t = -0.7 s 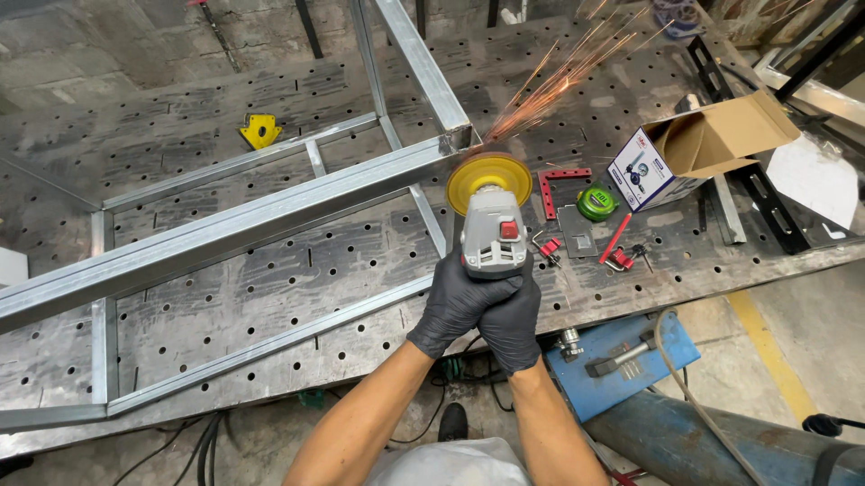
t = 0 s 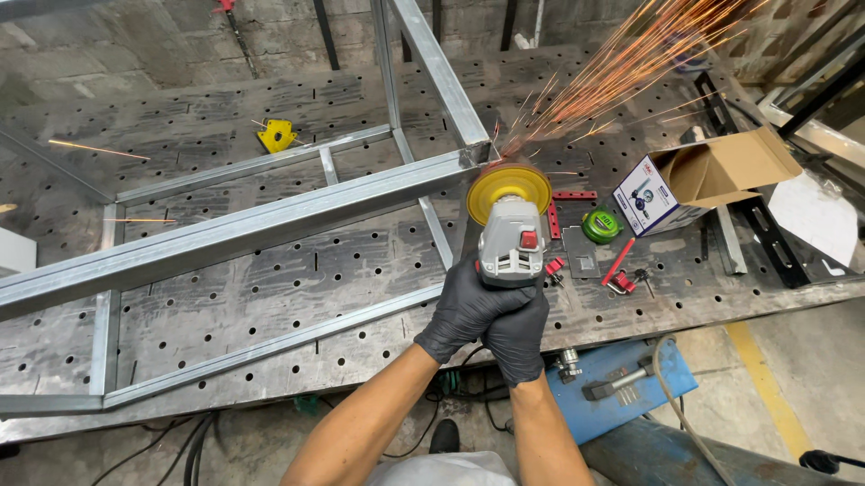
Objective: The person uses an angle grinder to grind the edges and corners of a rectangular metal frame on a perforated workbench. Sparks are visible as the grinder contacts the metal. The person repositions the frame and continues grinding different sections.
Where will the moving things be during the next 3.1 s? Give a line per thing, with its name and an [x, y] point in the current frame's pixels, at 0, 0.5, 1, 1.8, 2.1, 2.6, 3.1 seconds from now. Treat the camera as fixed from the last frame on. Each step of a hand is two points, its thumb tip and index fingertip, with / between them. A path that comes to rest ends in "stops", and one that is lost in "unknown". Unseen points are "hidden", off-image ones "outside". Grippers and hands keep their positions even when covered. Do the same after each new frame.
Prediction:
angle grinder with yellow disc: [511, 240] [507, 237] [516, 233] [532, 284] [525, 326] [403, 449] outside
black grinder power cord: [422, 435] [422, 435] [422, 435] [422, 435] [422, 435] [422, 435] outside
left hand: [529, 290]/[509, 252] [533, 288]/[510, 248] [535, 286]/[512, 248] [554, 331]/[527, 303] [535, 373]/[516, 361] outside outside
right hand: [510, 283]/[505, 253] [515, 275]/[514, 246] [513, 276]/[515, 246] [509, 325]/[512, 306] [489, 363]/[498, 343] [382, 465]/[393, 437] outside/[404, 463]

